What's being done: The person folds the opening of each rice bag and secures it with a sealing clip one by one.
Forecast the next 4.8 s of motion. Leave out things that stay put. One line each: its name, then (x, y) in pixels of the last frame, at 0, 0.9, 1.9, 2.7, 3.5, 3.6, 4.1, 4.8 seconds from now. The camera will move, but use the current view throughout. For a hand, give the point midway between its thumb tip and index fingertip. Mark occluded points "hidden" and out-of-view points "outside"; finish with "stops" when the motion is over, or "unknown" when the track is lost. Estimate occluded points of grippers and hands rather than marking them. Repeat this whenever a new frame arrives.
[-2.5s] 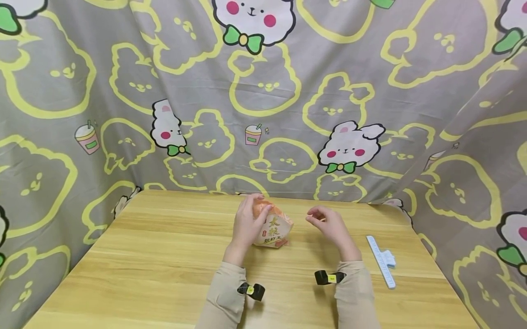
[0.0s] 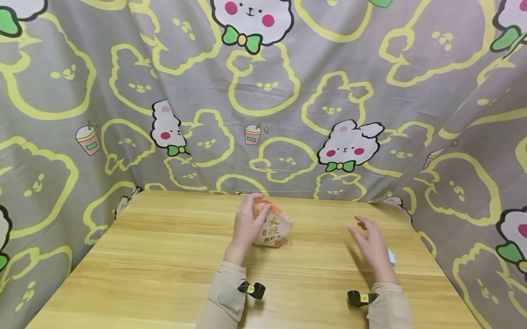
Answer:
light blue sealing clip: (391, 258) (391, 258) (391, 258) (382, 259) (379, 258) stops
right hand: (355, 222) (372, 230) (387, 242) (391, 252) (386, 249) (385, 249) (383, 247) (381, 244)

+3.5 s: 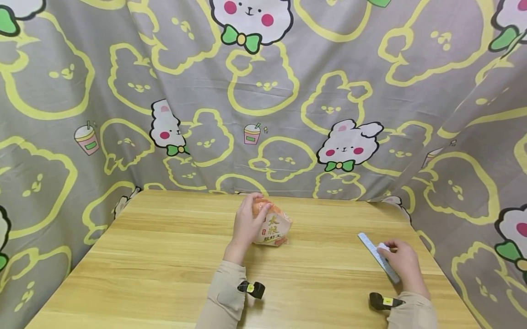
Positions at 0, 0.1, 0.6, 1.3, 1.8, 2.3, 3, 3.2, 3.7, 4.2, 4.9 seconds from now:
light blue sealing clip: (379, 257) (378, 256) (378, 255) (376, 256) (375, 257) (372, 253) (360, 244) (355, 242) (344, 237) (337, 235) (326, 234)
right hand: (386, 248) (385, 248) (383, 246) (381, 243) (380, 242) (376, 239) (362, 230) (356, 230) (346, 229) (339, 229) (330, 229)

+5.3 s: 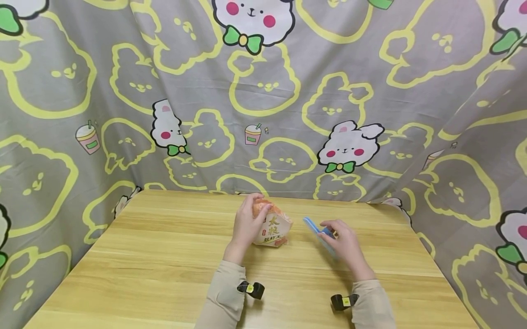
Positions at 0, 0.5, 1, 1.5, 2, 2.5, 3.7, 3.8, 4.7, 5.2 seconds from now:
light blue sealing clip: (321, 235) (318, 237) (313, 235) (312, 233) (312, 231) (310, 231) (297, 226) stops
right hand: (322, 232) (318, 233) (315, 234) (312, 230) (311, 230) (309, 229) (299, 223) stops

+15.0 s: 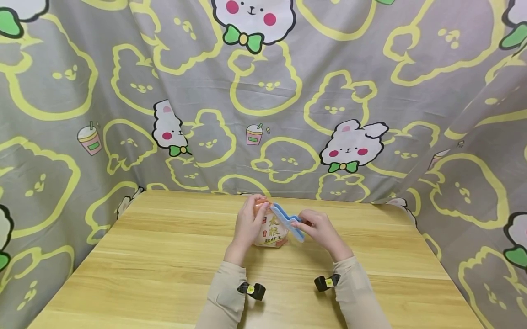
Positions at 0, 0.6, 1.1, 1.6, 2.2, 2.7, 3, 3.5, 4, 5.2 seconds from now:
right hand: (296, 228) (299, 231) (301, 232) (303, 233) (300, 232) (297, 230) (296, 229) (294, 227) (293, 227) (289, 220)

